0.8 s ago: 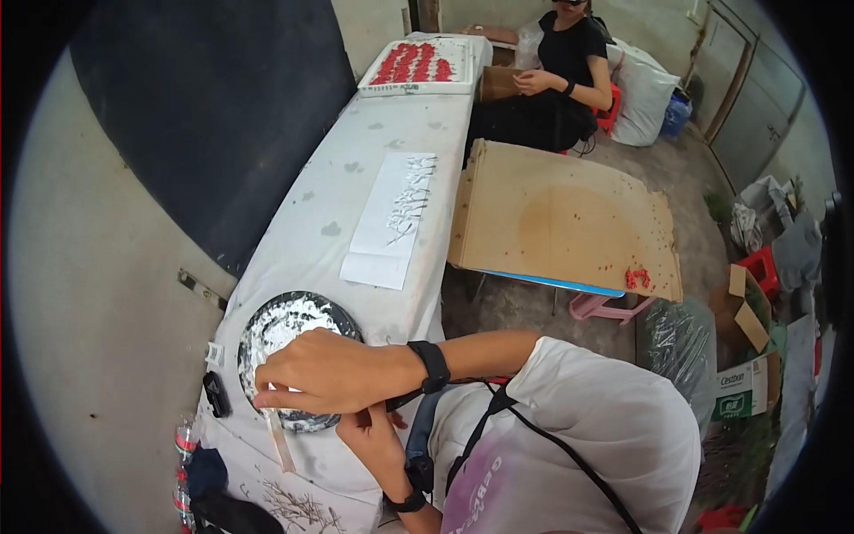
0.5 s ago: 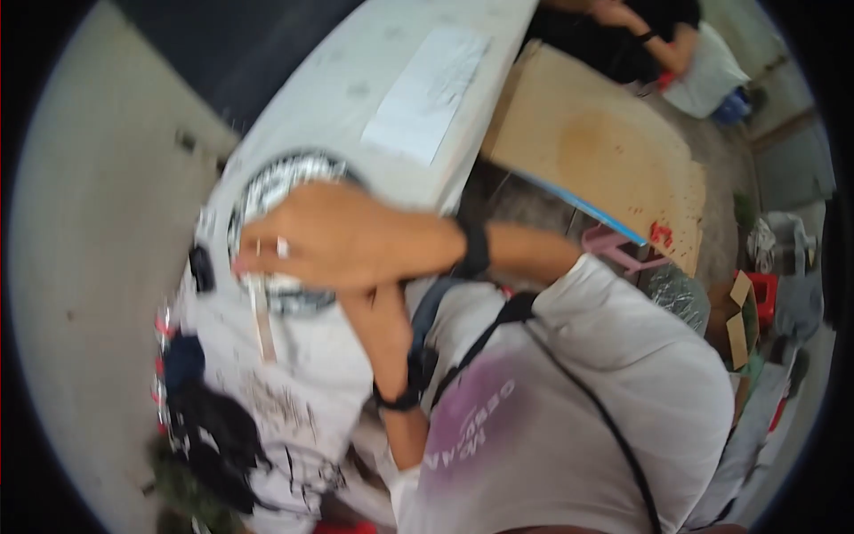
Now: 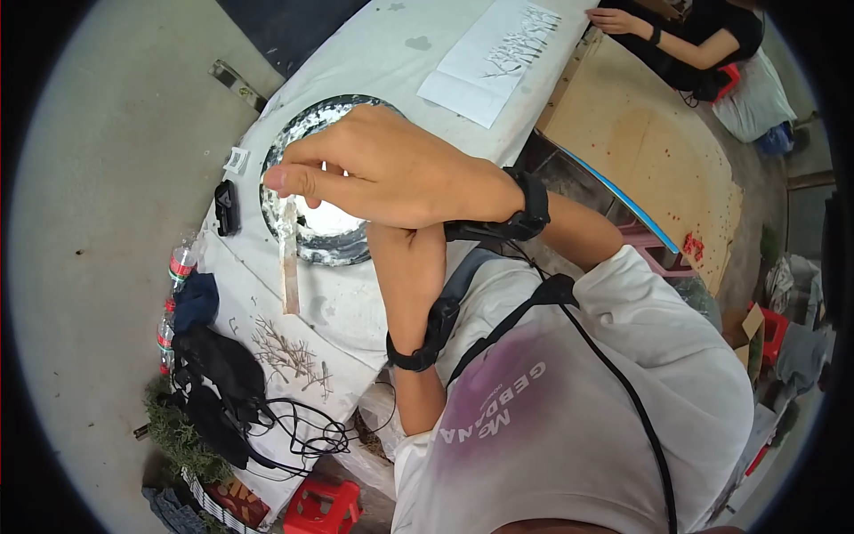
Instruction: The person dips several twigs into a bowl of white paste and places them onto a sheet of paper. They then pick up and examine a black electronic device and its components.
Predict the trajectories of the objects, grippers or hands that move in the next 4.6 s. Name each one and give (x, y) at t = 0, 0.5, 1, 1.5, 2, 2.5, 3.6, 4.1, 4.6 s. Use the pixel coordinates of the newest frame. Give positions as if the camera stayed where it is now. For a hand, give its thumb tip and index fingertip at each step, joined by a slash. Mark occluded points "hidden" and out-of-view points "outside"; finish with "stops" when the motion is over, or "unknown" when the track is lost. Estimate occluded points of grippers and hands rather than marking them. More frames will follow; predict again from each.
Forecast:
black rectangular device case: (227, 208) (227, 208) (227, 208) (227, 208) (227, 208) (225, 207) (295, 318) stops
small black electronic component: hidden hidden hidden hidden hidden hidden (318, 341) (366, 290) (403, 357)
left hand: (429, 199)/(428, 202) (422, 191)/(450, 188) (416, 192)/(463, 193) (427, 189)/(469, 194) (429, 195)/(467, 188) (223, 210)/(213, 192) (316, 356)/(304, 342) (351, 326)/(316, 299) (295, 297)/(271, 271)
right hand: (279, 186)/(306, 191) (263, 184)/(292, 192) (265, 195)/(314, 193) (270, 203)/(327, 200) (274, 189)/(313, 187) (386, 229)/(384, 234) (384, 323)/(371, 317) (384, 314)/(347, 277) (424, 370)/(385, 354)

